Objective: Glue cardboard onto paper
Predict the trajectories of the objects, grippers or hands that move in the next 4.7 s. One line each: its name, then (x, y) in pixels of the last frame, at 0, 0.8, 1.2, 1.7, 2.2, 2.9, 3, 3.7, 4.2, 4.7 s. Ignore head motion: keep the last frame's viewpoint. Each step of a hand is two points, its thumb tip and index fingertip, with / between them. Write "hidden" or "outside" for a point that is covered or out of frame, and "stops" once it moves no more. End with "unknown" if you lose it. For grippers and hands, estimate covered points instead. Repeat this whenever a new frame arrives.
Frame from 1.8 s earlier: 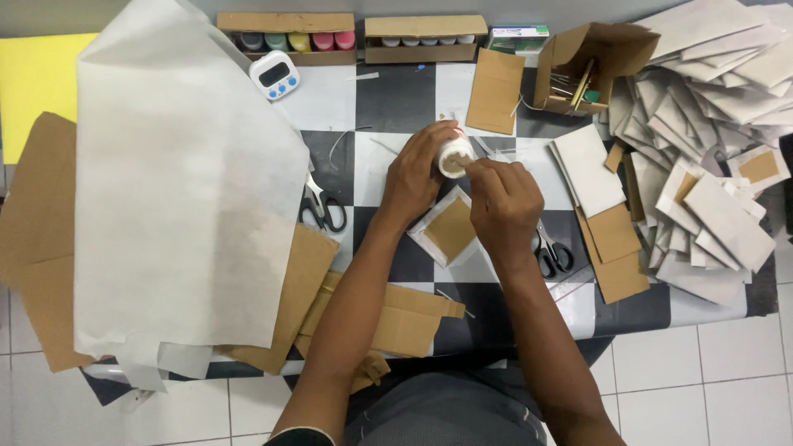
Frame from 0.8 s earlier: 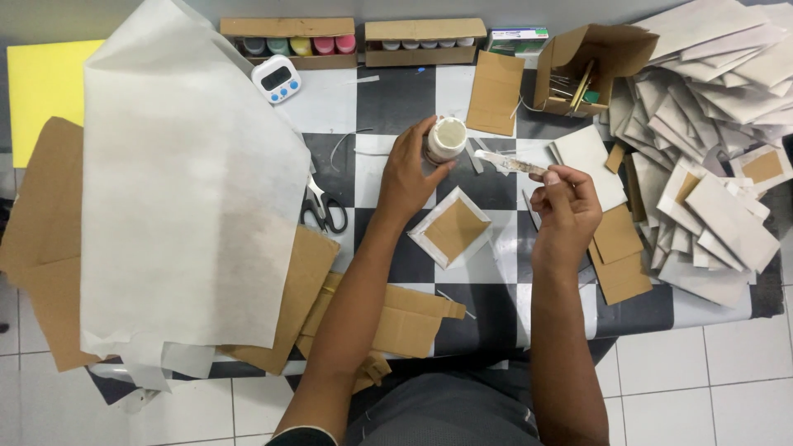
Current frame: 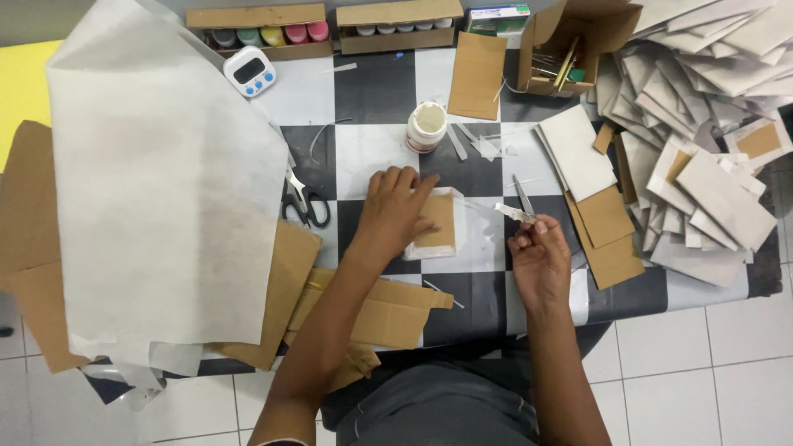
wooden glue spreader stick: (517, 216) (511, 203) (459, 217) (457, 217) (460, 215) (456, 217) (457, 216) (462, 214) stops
small cardboard rectangle wrapped in white paper: (432, 222) (449, 212) stops
left hand: (431, 225)/(436, 180) (437, 225)/(431, 214) (429, 220)/(414, 217) stops
right hand: (539, 224)/(538, 216) (537, 229)/(540, 227) (485, 235)/(488, 230) (478, 231)/(481, 231) (484, 230)/(486, 231) (477, 232)/(475, 234) (480, 232)/(477, 233) (483, 231)/(483, 234) stops

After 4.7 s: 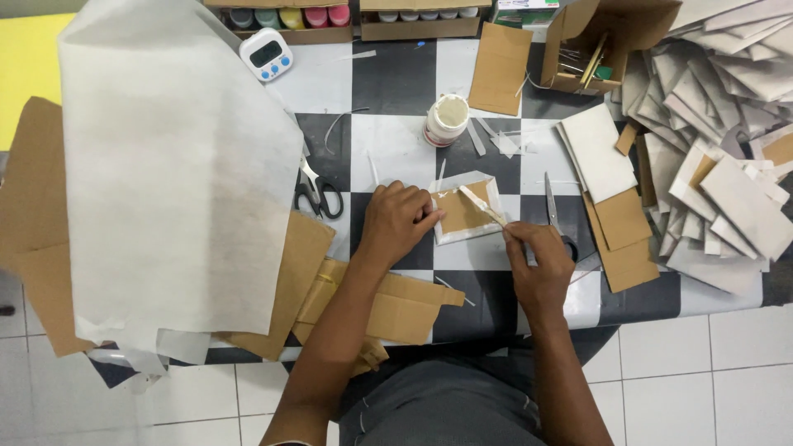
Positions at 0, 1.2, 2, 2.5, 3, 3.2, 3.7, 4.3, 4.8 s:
wooden glue spreader stick: (486, 208) (514, 207) (509, 209) (510, 210) (500, 205) (494, 205) (498, 207) (480, 208) (467, 214)
right hand: (506, 227)/(505, 230) (531, 227)/(530, 230) (523, 229)/(523, 233) (525, 228)/(526, 232) (511, 225)/(511, 231) (503, 229)/(501, 235) (511, 230)/(509, 236) (492, 235)/(493, 240) (480, 239)/(480, 244)

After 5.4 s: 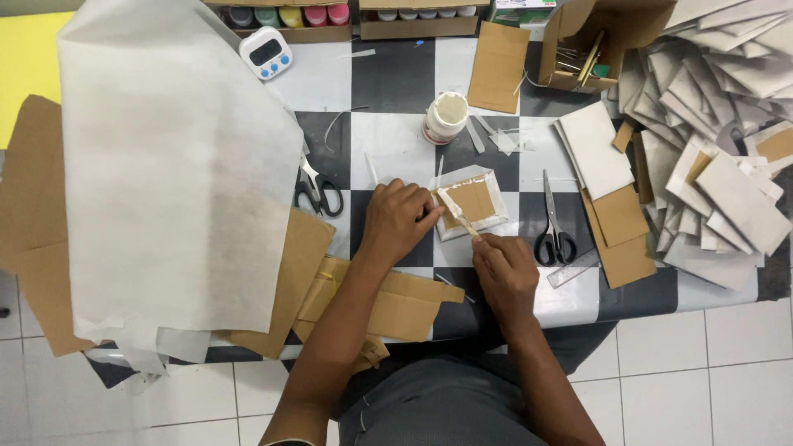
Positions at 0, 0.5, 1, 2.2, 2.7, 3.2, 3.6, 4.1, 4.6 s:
wooden glue spreader stick: (460, 214) (462, 213) (475, 211) (489, 206) (471, 210) (483, 207) (486, 206) (492, 205) (498, 202)
right hand: (477, 234)/(474, 244) (480, 235)/(477, 242) (492, 235)/(487, 242) (504, 233)/(502, 238) (482, 238)/(483, 244) (494, 237)/(494, 244) (502, 234)/(499, 239) (510, 229)/(509, 226) (520, 227)/(519, 223)

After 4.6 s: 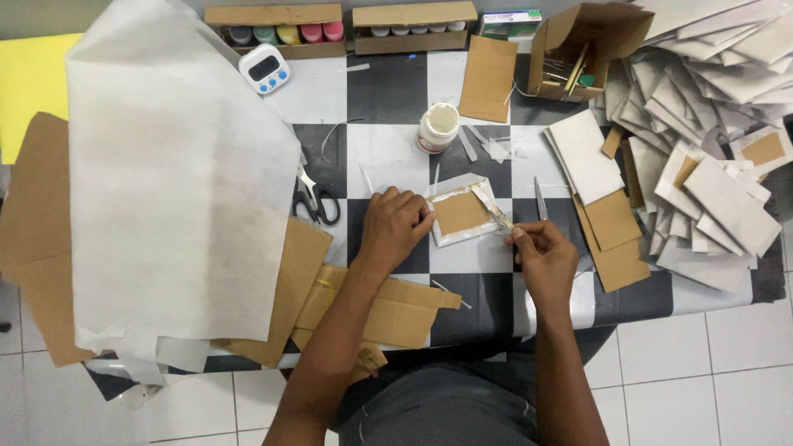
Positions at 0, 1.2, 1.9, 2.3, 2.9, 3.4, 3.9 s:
wooden glue spreader stick: (493, 208) (455, 125) (453, 113) stops
small cardboard rectangle wrapped in white paper: (462, 212) (459, 211) (456, 231) stops
left hand: (432, 213)/(423, 218) (423, 202)/(424, 206) (446, 232)/(440, 188) (443, 233)/(446, 203) (441, 232)/(444, 212) (444, 231)/(442, 218) (452, 235)/(446, 219)
right hand: (515, 232)/(514, 228) (477, 123)/(472, 118) (467, 241)/(472, 195) (467, 241)/(470, 207) (467, 240)/(467, 209) (463, 236)/(464, 214) (460, 239)/(460, 217)

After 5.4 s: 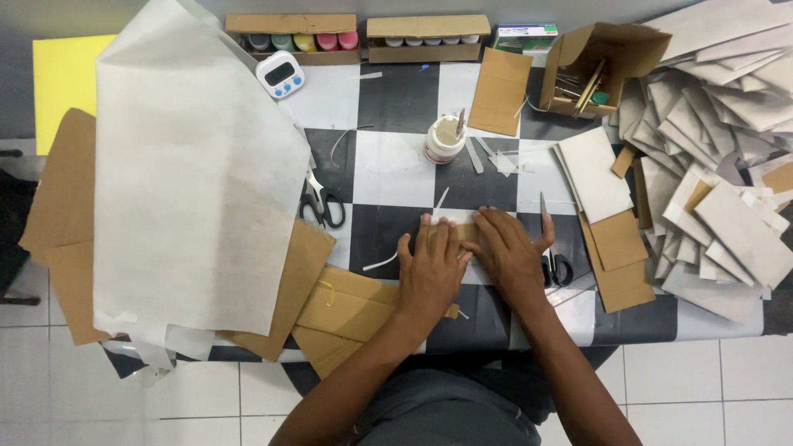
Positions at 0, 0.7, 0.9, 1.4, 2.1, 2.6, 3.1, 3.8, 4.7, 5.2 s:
small cardboard rectangle wrapped in white paper: (463, 235) (467, 238) (466, 239) (471, 239) (476, 239) (468, 247) (460, 245) (460, 242) (462, 258) (464, 259)
left hand: (471, 253)/(454, 225) (473, 255)/(460, 226) (474, 256)/(460, 227) (474, 256)/(463, 229) (475, 254)/(464, 229) (449, 250)/(457, 235) (438, 244)/(439, 223) (442, 244)/(443, 224) (450, 250)/(446, 220) (449, 246)/(448, 232)
right hand: (465, 241)/(475, 217) (468, 246)/(467, 225) (466, 245)/(465, 226) (471, 243)/(471, 223) (472, 244)/(483, 224) (473, 248)/(488, 223) (468, 247)/(483, 225) (464, 242)/(471, 221) (483, 243)/(488, 237) (481, 248)/(486, 241)

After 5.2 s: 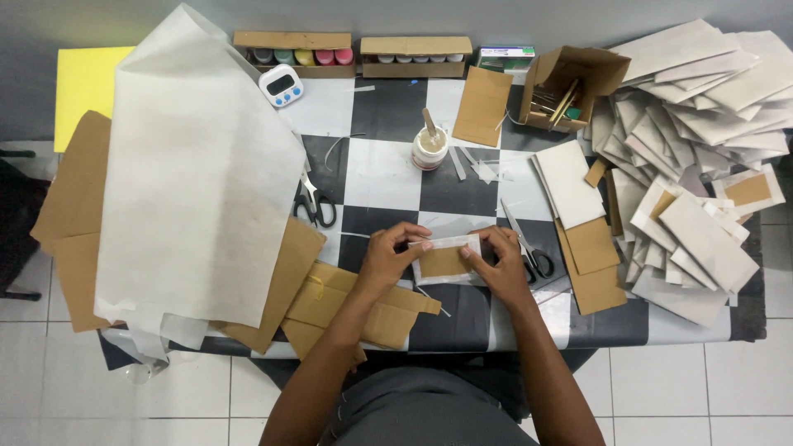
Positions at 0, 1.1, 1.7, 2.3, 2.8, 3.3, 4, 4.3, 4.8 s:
small cardboard rectangle wrapped in white paper: (446, 260) (454, 240) (453, 237) (451, 225) (567, 188) (562, 202) stops
large white paper sheet: (198, 183) (198, 183) (198, 183) (198, 183) (198, 183) (198, 183) (198, 183) (200, 198) (217, 215)
left hand: (431, 247)/(431, 233) (435, 251)/(427, 242) (433, 252)/(419, 248) (433, 247)/(445, 236) (438, 255)/(436, 255) (441, 261)/(431, 266) (424, 258)/(419, 253) (305, 206)/(280, 182) (287, 196)/(290, 199)
right hand: (463, 251)/(469, 244) (469, 245)/(477, 230) (473, 246)/(476, 241) (458, 247)/(454, 237) (609, 195)/(612, 173) (557, 232)/(544, 258) (454, 254)/(461, 255) stops

